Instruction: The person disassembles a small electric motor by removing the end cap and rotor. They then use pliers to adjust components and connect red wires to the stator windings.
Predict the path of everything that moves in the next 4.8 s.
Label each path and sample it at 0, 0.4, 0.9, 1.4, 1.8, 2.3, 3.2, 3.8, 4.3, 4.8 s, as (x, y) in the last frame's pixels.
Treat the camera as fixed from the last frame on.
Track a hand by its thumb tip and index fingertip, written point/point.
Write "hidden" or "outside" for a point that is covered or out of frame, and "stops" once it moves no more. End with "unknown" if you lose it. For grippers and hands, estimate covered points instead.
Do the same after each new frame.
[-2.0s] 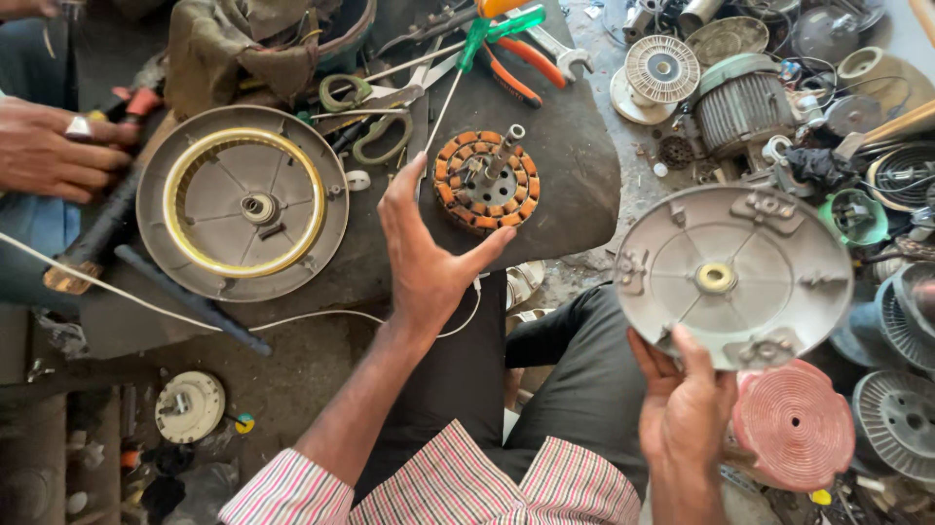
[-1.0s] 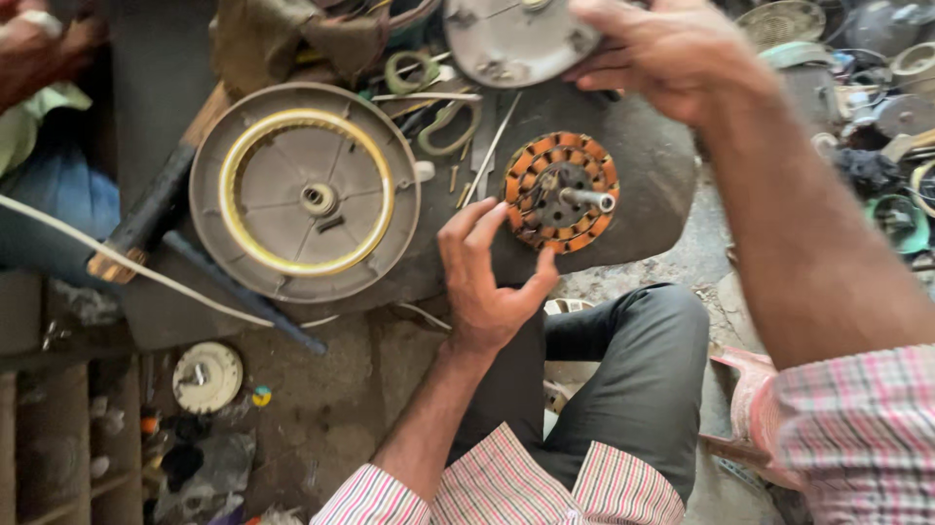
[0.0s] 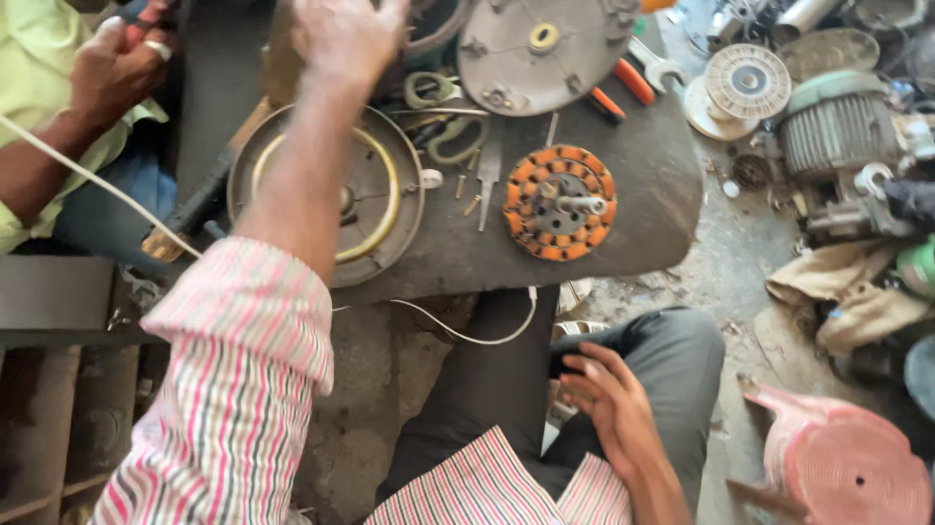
copper-wound stator with shaft: (560, 203) (560, 203) (560, 203) (560, 203) (581, 196) (454, 233) (511, 265) (506, 220) (512, 201) (614, 204)
olive-brown cloth rag: (283, 58) (314, 111) (380, 222) (385, 181) (400, 193) (499, 305) (356, 195) (342, 144) (445, 156) (445, 156)
right hand: (594, 371)/(582, 350) (596, 356)/(580, 340) (491, 334)/(461, 316) (519, 318)/(492, 295) (506, 340)/(492, 318) (555, 300)/(524, 265) (514, 292)/(504, 262) (489, 270)/(521, 238) (487, 297)/(478, 279) (553, 422)/(547, 406)

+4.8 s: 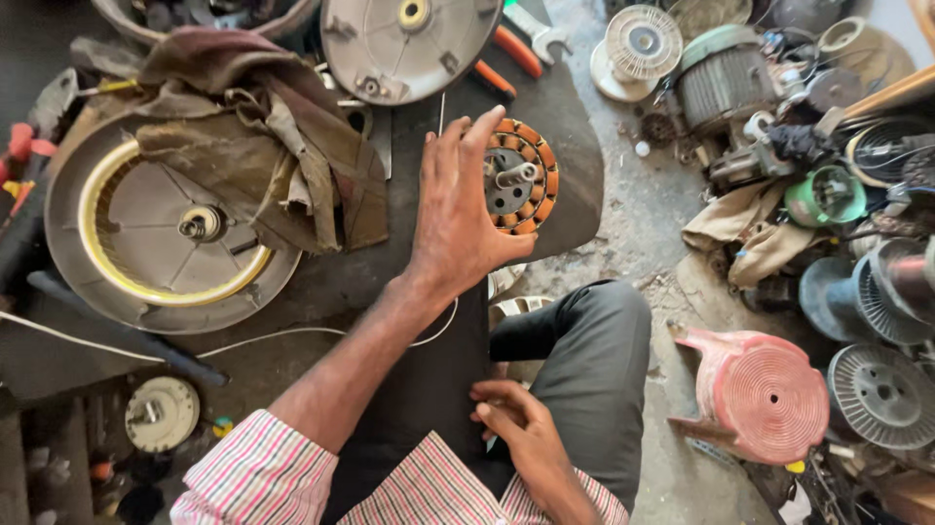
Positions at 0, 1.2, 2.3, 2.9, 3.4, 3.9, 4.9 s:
copper-wound stator with shaft: (508, 176) (504, 172) (501, 192) (491, 186) stops
left hand: (532, 233)/(495, 111) (549, 380)/(551, 351) (474, 250)/(439, 166) (489, 250)/(429, 169) (495, 245)/(432, 170) (493, 245)/(433, 168) (493, 256)/(435, 167)
right hand: (485, 408)/(479, 392) (566, 349)/(544, 325) (468, 238)/(480, 218) (490, 247)/(504, 234) (486, 250)/(481, 224) (489, 255)/(475, 219) (488, 253)/(501, 214)

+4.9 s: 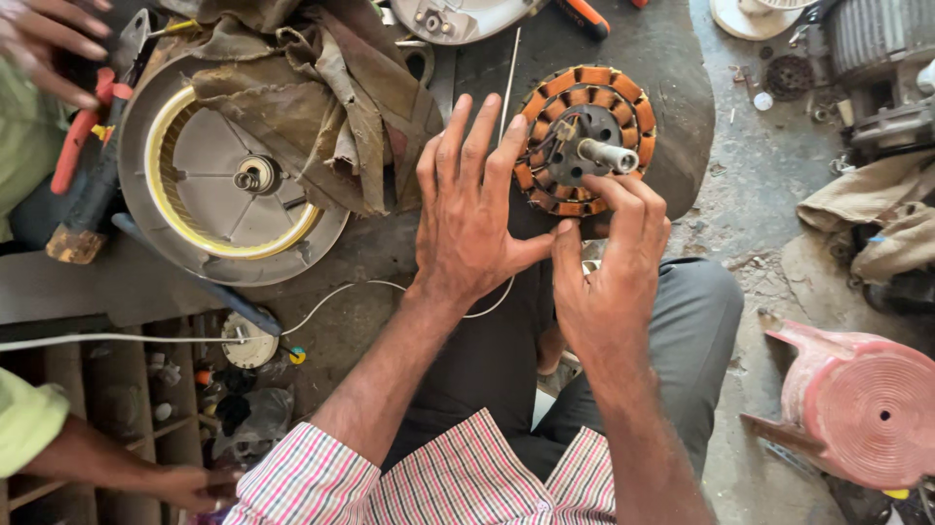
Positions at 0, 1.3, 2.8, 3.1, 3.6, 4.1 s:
left hand: (572, 227)/(517, 116) (554, 199)/(518, 117) (531, 217)/(521, 212) (526, 215)/(519, 202) (526, 213)/(516, 209) (531, 216)/(521, 210)
right hand: (567, 224)/(590, 180) (535, 259)/(531, 257) (558, 292)/(554, 289) (559, 293)/(552, 290) (559, 292)/(553, 290) (558, 287)/(560, 278)

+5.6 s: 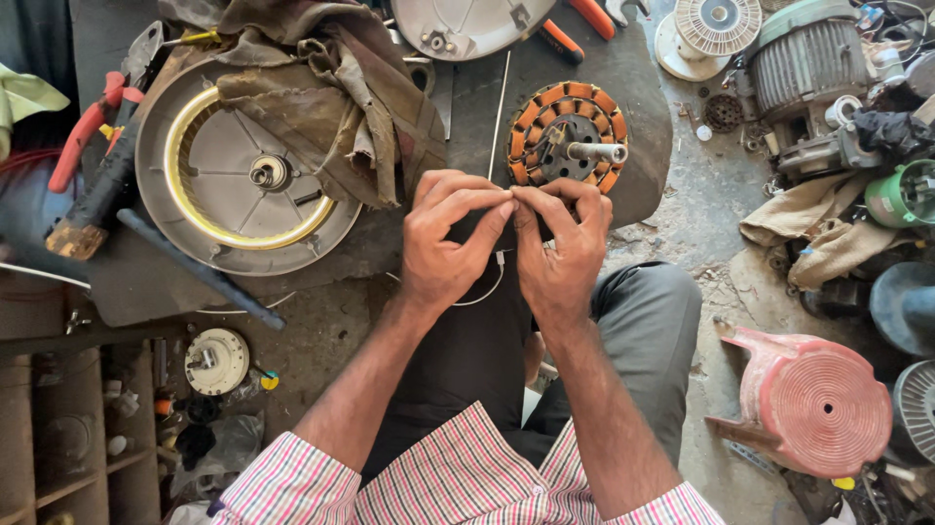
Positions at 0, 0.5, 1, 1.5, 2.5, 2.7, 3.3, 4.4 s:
left hand: (504, 206)/(500, 194) (504, 203)/(503, 166) (517, 205)/(516, 187) (522, 210)/(520, 189) stops
right hand: (514, 201)/(519, 187) (514, 202)/(526, 190) (526, 203)/(538, 193) (535, 203)/(545, 187) (545, 205)/(552, 198) (547, 206)/(543, 206) (541, 204)/(546, 195) (542, 208)/(544, 206)

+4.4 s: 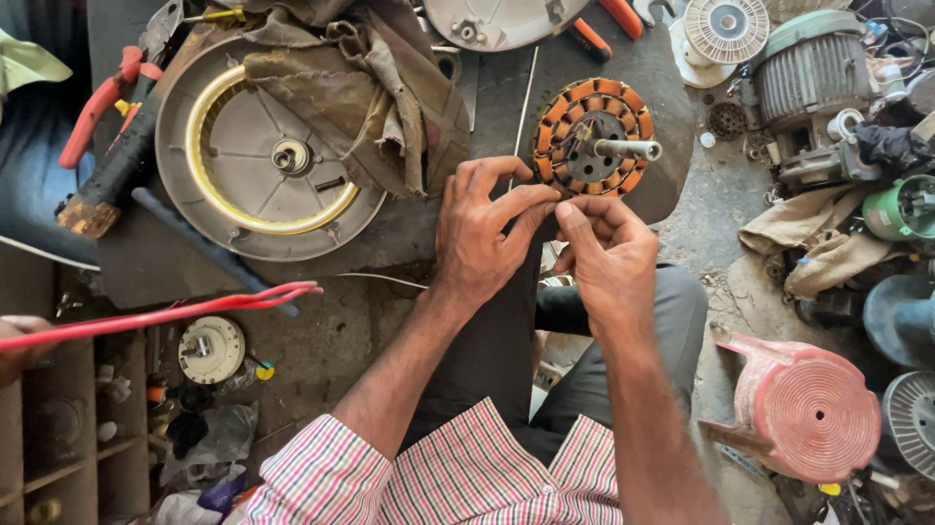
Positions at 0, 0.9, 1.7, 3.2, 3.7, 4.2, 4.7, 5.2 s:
knotted red wire: (161, 316) (161, 316) (161, 316) (161, 316) outside (463, 393) (479, 385) (481, 380)
left hand: (549, 208)/(550, 192) (554, 222)/(561, 201) (554, 222)/(559, 200) (277, 451)/(256, 436) (466, 499)/(462, 464) (526, 495)/(516, 457) (537, 489)/(525, 455) (541, 488)/(526, 456)
right hand: (563, 209)/(564, 207) (568, 216)/(574, 209) (569, 223)/(583, 214) (364, 483)/(343, 458) (521, 399)/(503, 375) (568, 267)/(558, 259) (561, 257)/(556, 245) (562, 253)/(558, 242)

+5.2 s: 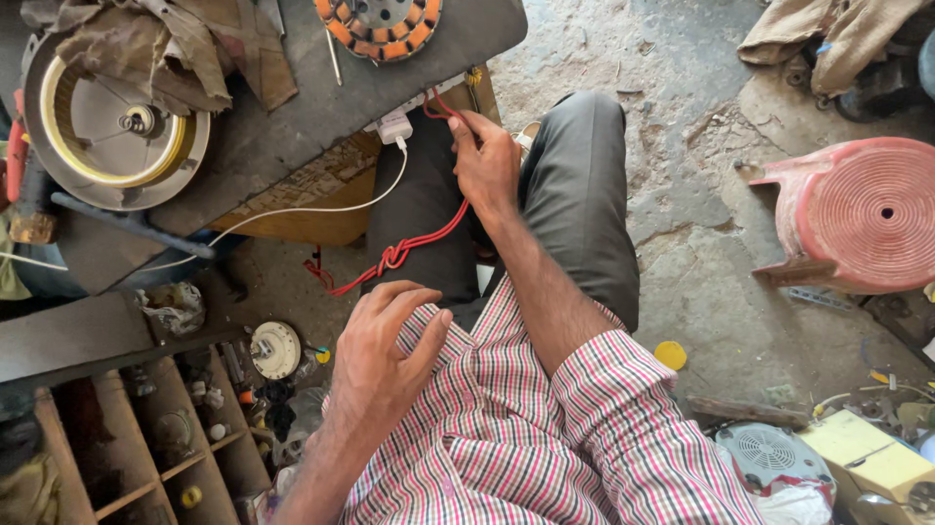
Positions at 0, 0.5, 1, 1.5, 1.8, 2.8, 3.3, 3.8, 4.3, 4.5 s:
left hand: (444, 320)/(431, 298) (445, 318)/(432, 295) (439, 317)/(428, 291) (419, 303)/(410, 280) (374, 222)/(366, 203) (396, 105)/(388, 82) (397, 102)/(384, 89) (377, 100)/(368, 84) (395, 96)/(370, 73) (395, 94)/(370, 72)
right hand: (452, 120)/(453, 115) (449, 127)/(450, 130) (429, 111)/(444, 127) (439, 123)/(450, 134) (480, 132)/(491, 126) (413, 107)/(417, 98) (416, 109)/(420, 103) (514, 94)/(531, 83) (481, 141)/(495, 124) (482, 143)/(496, 129)

